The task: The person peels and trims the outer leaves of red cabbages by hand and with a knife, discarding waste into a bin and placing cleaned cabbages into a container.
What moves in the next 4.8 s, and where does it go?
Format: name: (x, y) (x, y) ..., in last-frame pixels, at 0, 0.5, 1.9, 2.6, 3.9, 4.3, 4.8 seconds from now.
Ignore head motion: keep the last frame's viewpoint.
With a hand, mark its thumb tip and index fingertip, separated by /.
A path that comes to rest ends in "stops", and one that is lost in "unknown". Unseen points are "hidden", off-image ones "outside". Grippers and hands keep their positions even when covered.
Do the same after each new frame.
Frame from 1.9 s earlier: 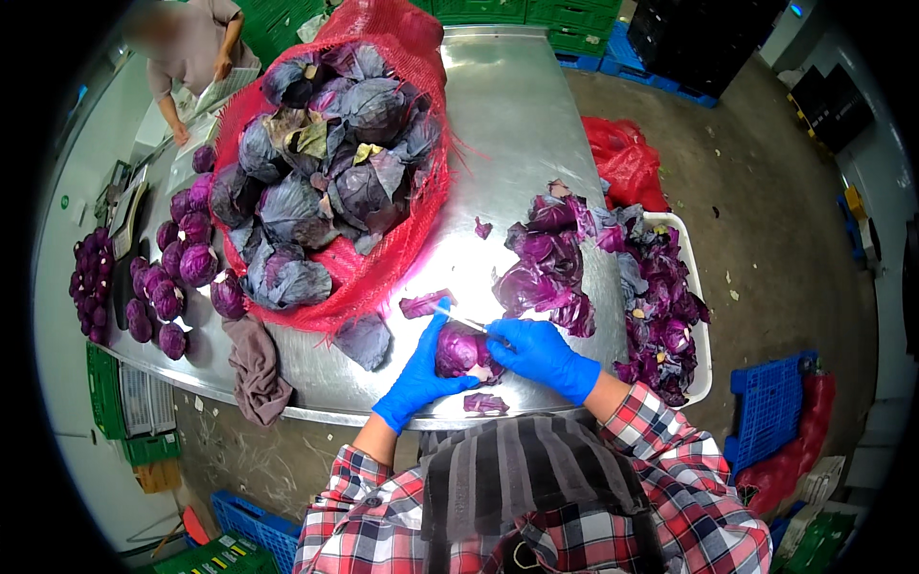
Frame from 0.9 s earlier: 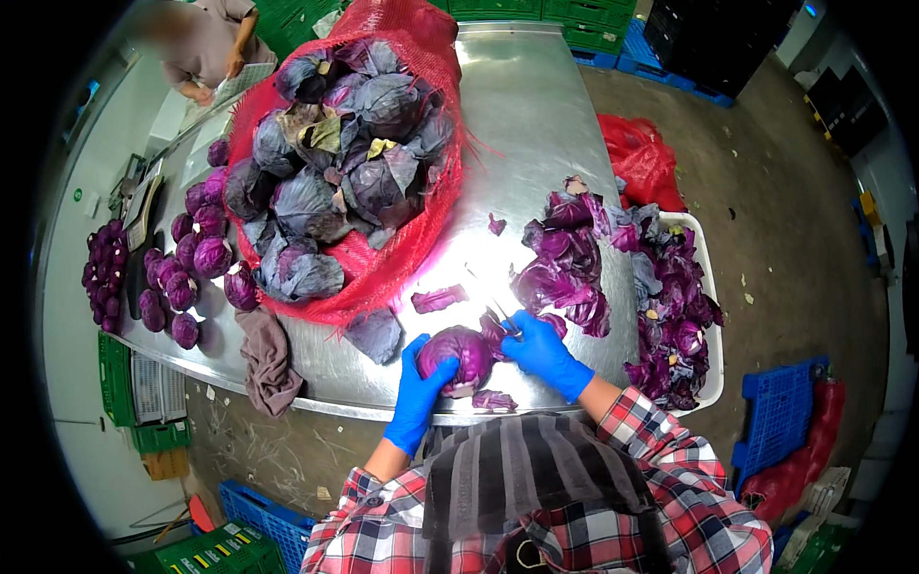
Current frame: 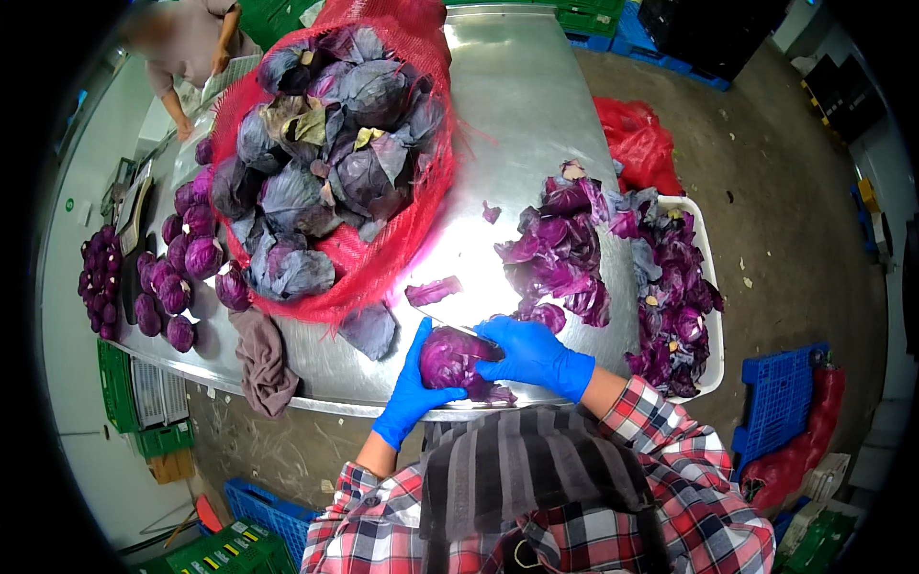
red cabbage: (455, 362) (462, 369) (425, 360) (265, 374) hidden (191, 334) (191, 334)
red cabbage: (293, 270) (293, 270) (293, 270) (293, 270) (371, 317) (430, 356) (468, 309)
knife: (467, 331) hidden (468, 322) (491, 323) (491, 255) (463, 321) (530, 299)
left hand: (467, 398)/(426, 324) (463, 409)/(430, 323) (372, 345)/(417, 328) (273, 377)/(291, 341) (325, 287)/(324, 267) (445, 391)/(389, 343) (469, 319)/(435, 279)
right hand: (479, 369)/(479, 332) (506, 326)/(513, 324) (465, 364)/(465, 340) (493, 349)/(494, 350) (496, 300)/(485, 286) (456, 343)/(451, 320) (524, 338)/(525, 296)

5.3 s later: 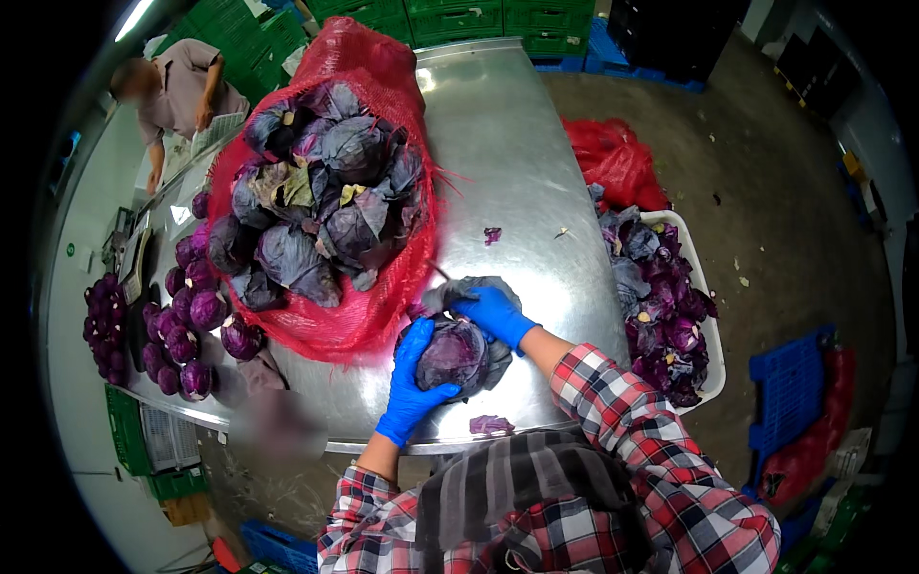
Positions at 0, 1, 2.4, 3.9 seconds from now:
red cabbage: (449, 357) (446, 370) (403, 409) (442, 386)
knife: (448, 280) hidden hidden (541, 290)
grey-blue outer cabbage leaves: (481, 297) (537, 307) (635, 279) hidden
left hand: (461, 390)/(427, 326) (445, 375)/(413, 341) (377, 400)/(377, 376) (439, 409)/(400, 365)
right hand: (456, 302)/(457, 304) (498, 396)/(503, 388) (640, 325)/(637, 344) (536, 318)/(539, 307)

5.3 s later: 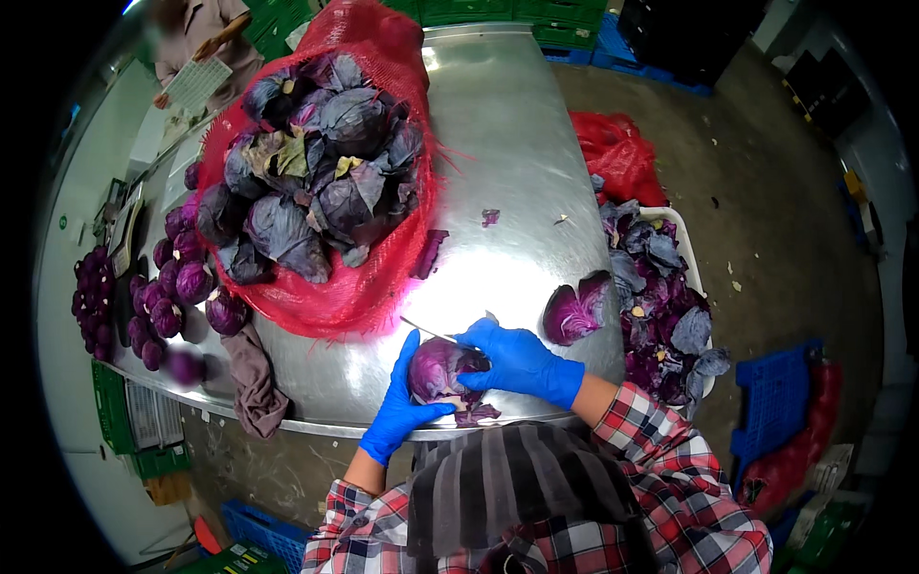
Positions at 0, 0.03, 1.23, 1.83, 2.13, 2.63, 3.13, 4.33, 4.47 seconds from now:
red cabbage: (444, 373) (446, 373) (458, 383) (422, 398) (413, 389) (448, 366) (424, 352) (424, 366) (425, 370)
knife: (438, 334) (440, 334) hidden (424, 360) hidden hidden hidden (444, 311) (443, 315)
left hand: (457, 410)/(418, 339) (458, 409)/(420, 338) (467, 408)/(428, 345) (430, 419)/(395, 356) (408, 392)/(387, 356) (463, 403)/(426, 324) (439, 365)/(380, 328) (445, 383)/(387, 340) (443, 389)/(386, 346)
right hand: (463, 382)/(463, 339) (465, 382)/(466, 342) (505, 327)/(509, 328) (438, 385)/(429, 362) (482, 332)/(493, 298) (469, 370)/(469, 340) (465, 359)/(480, 303) (445, 355)/(447, 331) (444, 360)/(446, 337)

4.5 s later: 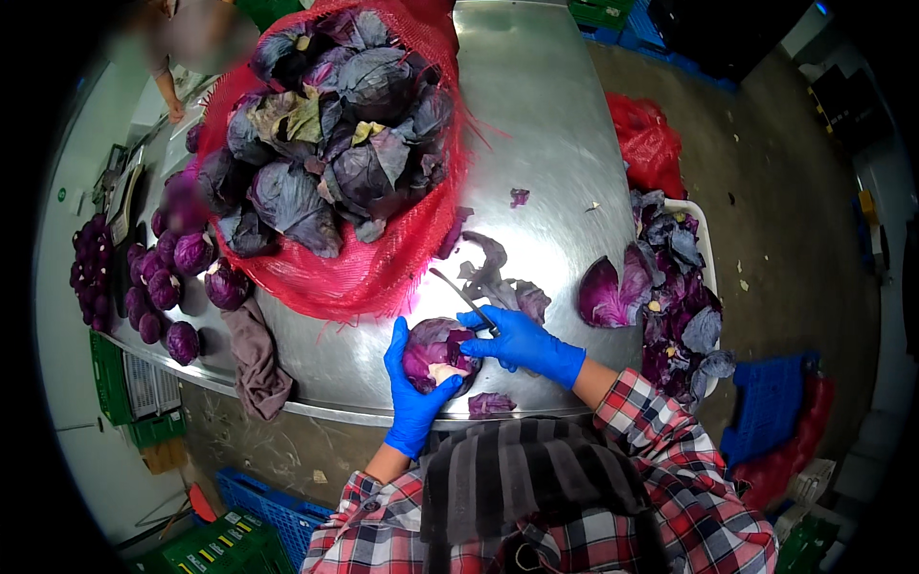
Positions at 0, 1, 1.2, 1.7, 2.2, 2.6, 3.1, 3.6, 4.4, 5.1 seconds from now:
red cabbage: (441, 356) (452, 349) (455, 344) (452, 348) (440, 355) (444, 360) (449, 361) (453, 371) (465, 370) (461, 363)
knife: (464, 298) (472, 306) (527, 251) (512, 312) (463, 327) (482, 273) (455, 336) hidden hidden (472, 330)
left hand: (459, 378)/(400, 328) (468, 382)/(413, 318) (467, 373)/(412, 312) (467, 380)/(411, 318) (453, 358)/(406, 319) (459, 371)/(411, 326) (460, 383)/(415, 321) (461, 411)/(426, 325) (468, 398)/(433, 328) (477, 397)/(435, 327)
right hand: (464, 349)/(464, 321) (470, 321)/(473, 303) (505, 281)/(515, 264) (510, 316)/(515, 312) (466, 356)/(477, 340) (494, 309)/(502, 305) (474, 370)/(473, 338) (523, 315)/(534, 297) (530, 320)/(532, 317) (481, 365)/(492, 342)

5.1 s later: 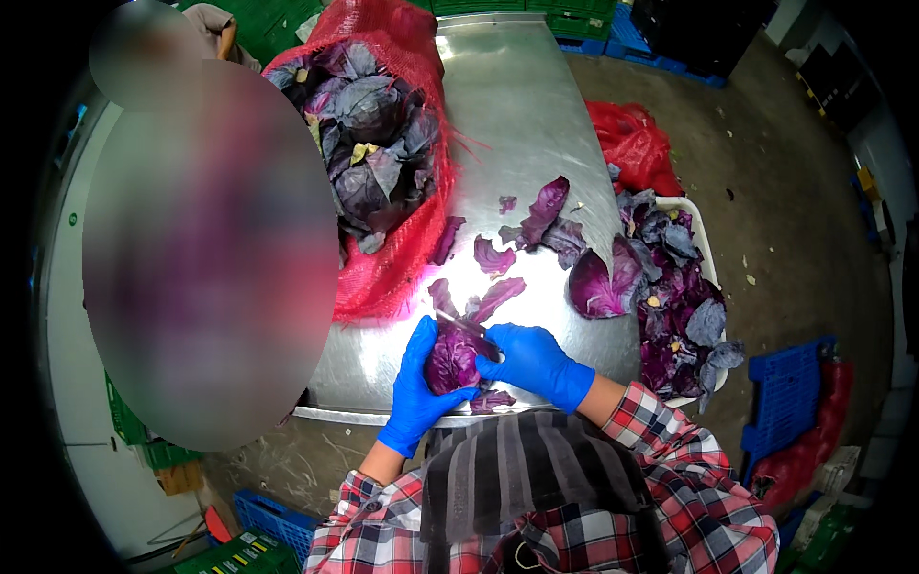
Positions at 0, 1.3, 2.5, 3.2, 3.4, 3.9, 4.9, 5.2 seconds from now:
left hand: (476, 391)/(433, 326) (458, 371)/(409, 325) (464, 375)/(427, 321) (466, 374)/(419, 328) (469, 379)/(422, 325) (471, 388)/(432, 321) (477, 394)/(423, 334) (465, 379)/(416, 331)
right hand: (478, 361)/(489, 340) (480, 322)/(484, 305) (469, 361)/(473, 332) (480, 362)/(490, 341) (482, 359)/(494, 341) (525, 323)/(531, 309) (490, 356)/(505, 325) (507, 337)/(512, 329)

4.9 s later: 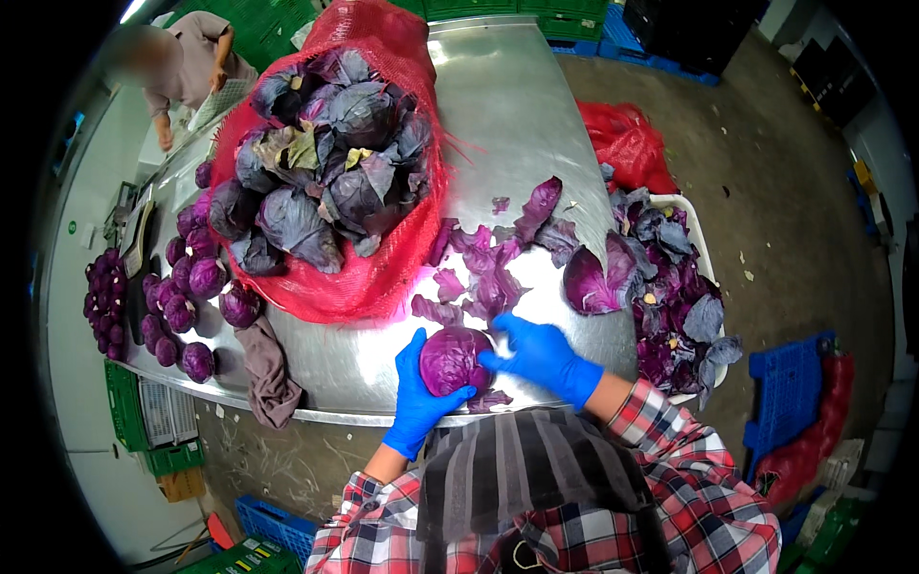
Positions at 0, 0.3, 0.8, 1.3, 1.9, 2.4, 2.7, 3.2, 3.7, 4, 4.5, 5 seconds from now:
red cabbage: (457, 363) (449, 362) (462, 335) (472, 329) (455, 347) (461, 337) (465, 350) (456, 359) (445, 356) (425, 353) (420, 363) (431, 366)
knife: hidden hidden hidden (483, 290) (515, 280) hidden hidden hidden hidden (429, 353) hidden hidden
left hand: (474, 394)/(419, 335) (461, 379)/(412, 332) (485, 354)/(427, 303) (508, 338)/(444, 292) (467, 369)/(422, 310) (488, 354)/(433, 305) (470, 385)/(439, 304) (468, 393)/(426, 317) (444, 387)/(415, 322) (428, 375)/(398, 319) (427, 396)/(392, 329) (439, 396)/(406, 322)
right hand: (486, 355)/(500, 324) (503, 336)/(507, 328) (489, 333)/(498, 289) (501, 310)/(506, 297) (511, 303)/(523, 277) (475, 325)/(469, 299) (520, 268)/(523, 279) (462, 363)/(451, 301) (491, 350)/(482, 292) (448, 378)/(439, 331) (457, 354)/(454, 287) (472, 321)/(473, 317)

